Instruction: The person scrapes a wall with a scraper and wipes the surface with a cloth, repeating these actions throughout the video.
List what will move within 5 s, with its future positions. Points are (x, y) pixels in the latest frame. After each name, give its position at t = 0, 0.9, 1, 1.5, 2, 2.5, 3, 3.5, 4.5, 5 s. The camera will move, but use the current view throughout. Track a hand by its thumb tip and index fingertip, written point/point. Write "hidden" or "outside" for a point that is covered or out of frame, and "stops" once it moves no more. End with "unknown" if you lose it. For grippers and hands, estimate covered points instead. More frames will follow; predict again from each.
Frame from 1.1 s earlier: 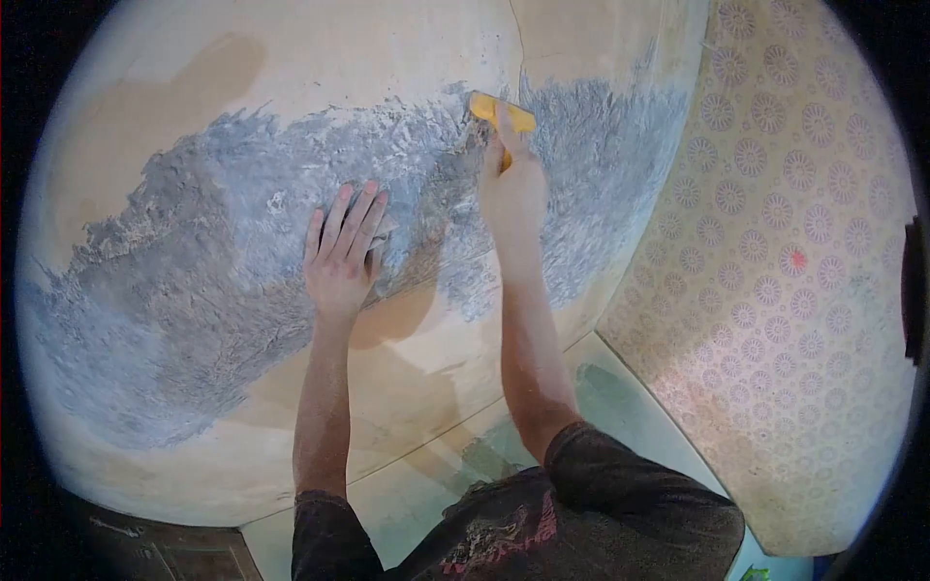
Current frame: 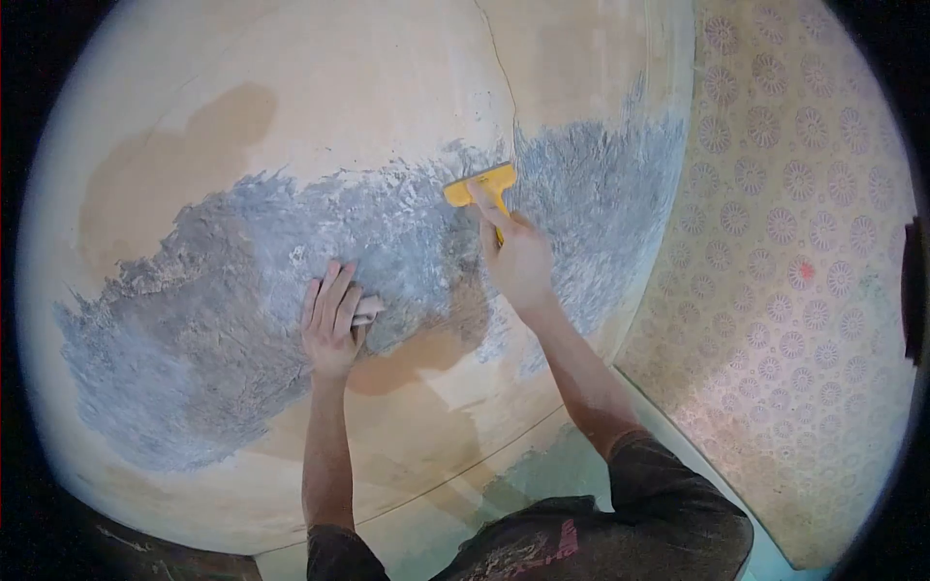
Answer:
yellow scraper: (484, 190) (464, 137) (463, 181) (467, 203) (461, 197) (458, 200) (448, 152) (435, 208) (591, 442) (640, 413)
folded whitish cloth: (366, 309) (360, 321) (356, 322) (259, 330) (263, 327) (264, 332) (262, 335) (268, 333) hidden hidden
left hand: (361, 304)/(356, 288) (353, 308)/(348, 292) (349, 312)/(347, 295) (268, 309)/(263, 283) (262, 311)/(252, 278) (263, 311)/(254, 281) (261, 316)/(252, 287) (261, 311)/(254, 286) (452, 133)/(455, 109) (533, 247)/(532, 223)
right hand: (485, 221)/(478, 187) (467, 166)/(461, 127) (465, 211)/(457, 174) (472, 231)/(463, 196) (463, 225)/(454, 185) (460, 227)/(451, 188) (453, 179)/(446, 136) (435, 236)/(425, 198) (593, 455)/(590, 441) (642, 419)/(638, 404)

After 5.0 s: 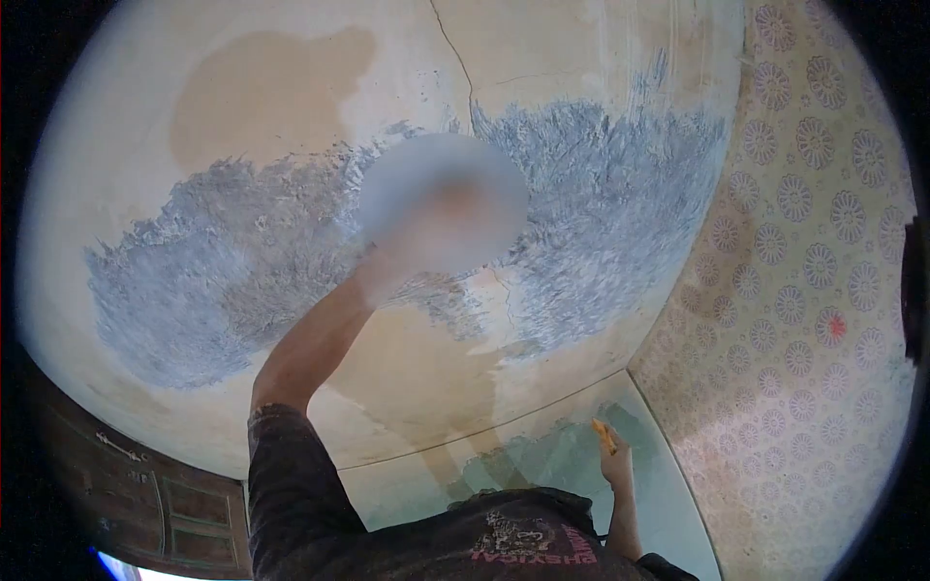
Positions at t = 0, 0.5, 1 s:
yellow scraper: (604, 434) (573, 430) (585, 441)
left hand: (486, 235)/(491, 210) (439, 212)/(424, 201) (454, 222)/(419, 215)
right hand: (604, 442)/(606, 424) (573, 437)/(574, 418) (586, 453)/(586, 439)

